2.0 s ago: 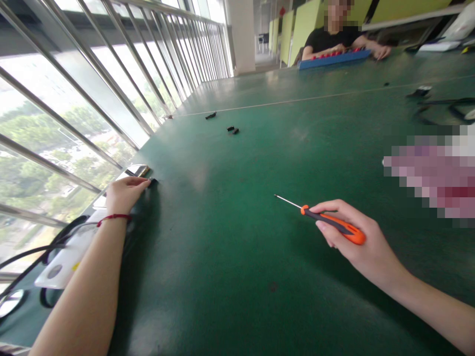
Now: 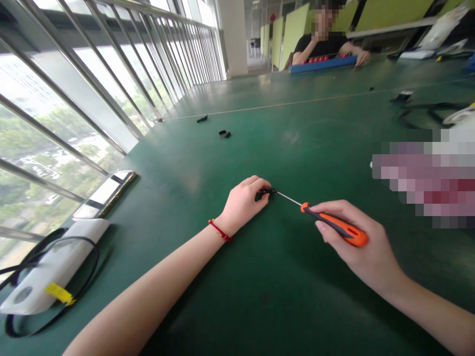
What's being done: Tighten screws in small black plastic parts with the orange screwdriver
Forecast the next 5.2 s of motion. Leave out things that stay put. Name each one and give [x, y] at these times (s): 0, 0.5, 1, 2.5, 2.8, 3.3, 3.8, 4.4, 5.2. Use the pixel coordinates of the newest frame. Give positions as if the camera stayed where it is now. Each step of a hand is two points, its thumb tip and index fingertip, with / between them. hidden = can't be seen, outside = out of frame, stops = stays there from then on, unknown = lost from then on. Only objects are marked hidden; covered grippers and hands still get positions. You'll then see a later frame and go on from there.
orange and black screwdriver: [327, 220] [326, 220] [329, 220] [328, 219] [327, 221] [325, 204] [317, 186] [312, 195] [314, 196]
right hand: [315, 224]/[312, 215] [315, 224]/[312, 215] [321, 220]/[318, 209] [320, 218]/[318, 211] [317, 221]/[320, 208] [310, 198]/[314, 196] [304, 183]/[306, 178] [299, 192]/[305, 180] [300, 194]/[304, 183]

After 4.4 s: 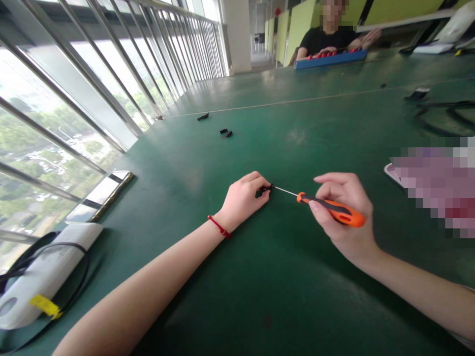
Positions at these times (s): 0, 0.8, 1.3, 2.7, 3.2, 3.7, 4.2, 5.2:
right hand: [308, 201]/[315, 189] [308, 203]/[314, 192] [310, 204]/[317, 192] [308, 207]/[313, 197] [309, 208]/[317, 187] [307, 206]/[309, 198] [307, 209]/[314, 189] [304, 210]/[308, 194]

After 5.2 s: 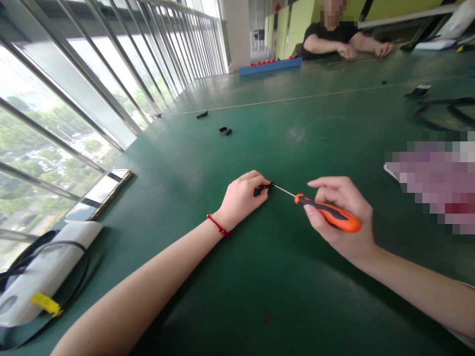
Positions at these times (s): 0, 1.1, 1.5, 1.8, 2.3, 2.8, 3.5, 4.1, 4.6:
orange and black screwdriver: [321, 208] [320, 199] [324, 203] [321, 195] [321, 205] [324, 202] [321, 203] [324, 208] [324, 208]
right hand: [303, 207]/[307, 191] [307, 205]/[315, 188] [307, 207]/[316, 185] [308, 206]/[320, 181] [306, 205]/[311, 193] [310, 200]/[310, 202] [309, 201]/[307, 202] [310, 203]/[309, 206] [310, 204]/[308, 207]

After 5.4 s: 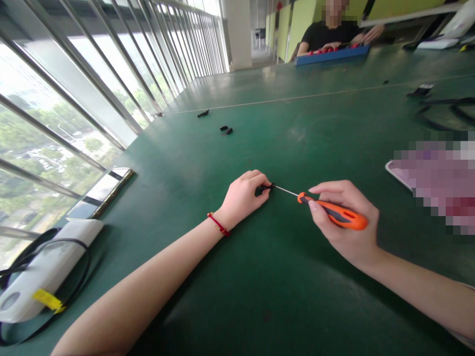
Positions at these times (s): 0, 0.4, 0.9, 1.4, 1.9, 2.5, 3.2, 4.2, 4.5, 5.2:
right hand: [308, 204]/[313, 197] [309, 205]/[314, 195] [307, 208]/[314, 190] [305, 206]/[310, 198] [310, 206]/[321, 186] [309, 206]/[317, 190] [310, 206]/[318, 189] [307, 207]/[313, 193] [306, 207]/[310, 196] [308, 204]/[309, 204]

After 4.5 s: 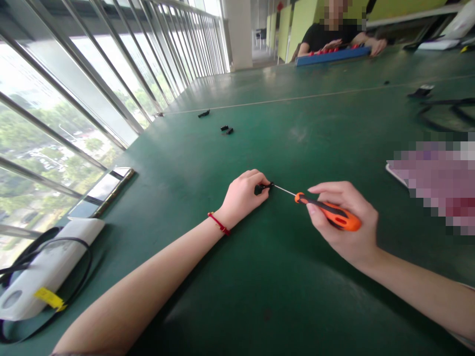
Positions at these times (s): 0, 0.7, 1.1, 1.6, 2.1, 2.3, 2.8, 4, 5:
orange and black screwdriver: [321, 208] [322, 208] [317, 196] [311, 198] [311, 198] stops
small black plastic part: [263, 187] [262, 186] [264, 182] [264, 182] [265, 183] [266, 186] [225, 169] [140, 178] [141, 178]
left hand: [265, 190]/[269, 189] [265, 188]/[269, 187] [265, 184]/[267, 181] [265, 183]/[267, 181] [265, 186]/[267, 184] [265, 190]/[269, 189] [224, 175]/[227, 171] [136, 181]/[131, 177] [139, 182]/[134, 177]
right hand: [306, 207]/[311, 196] [309, 204]/[309, 203] [306, 196]/[306, 192] [300, 199]/[300, 196] [300, 200]/[300, 197] [300, 200]/[300, 197] [298, 201]/[299, 197] stops

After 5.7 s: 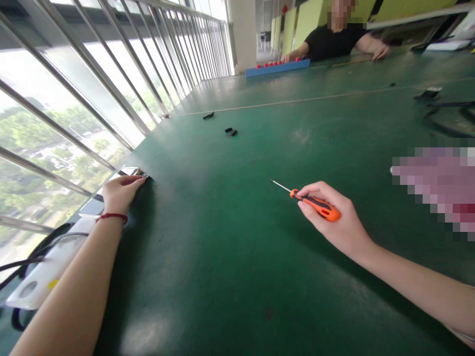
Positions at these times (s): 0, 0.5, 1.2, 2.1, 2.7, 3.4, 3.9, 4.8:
orange and black screwdriver: [310, 202] [309, 202] [310, 202] [312, 199] [323, 200] stops
small black plastic part: [147, 178] [147, 178] [148, 179] [224, 169] [266, 180] stops
left hand: [145, 180]/[141, 178] [145, 180]/[140, 177] [145, 181]/[142, 179] [229, 173]/[226, 171] [270, 182]/[276, 180] stops
right hand: [300, 205]/[300, 200] [300, 205]/[299, 201] [299, 205]/[299, 201] [301, 205]/[302, 198] [314, 199]/[316, 199] [312, 198]/[314, 199] [314, 196]/[318, 189] [312, 199]/[317, 188]

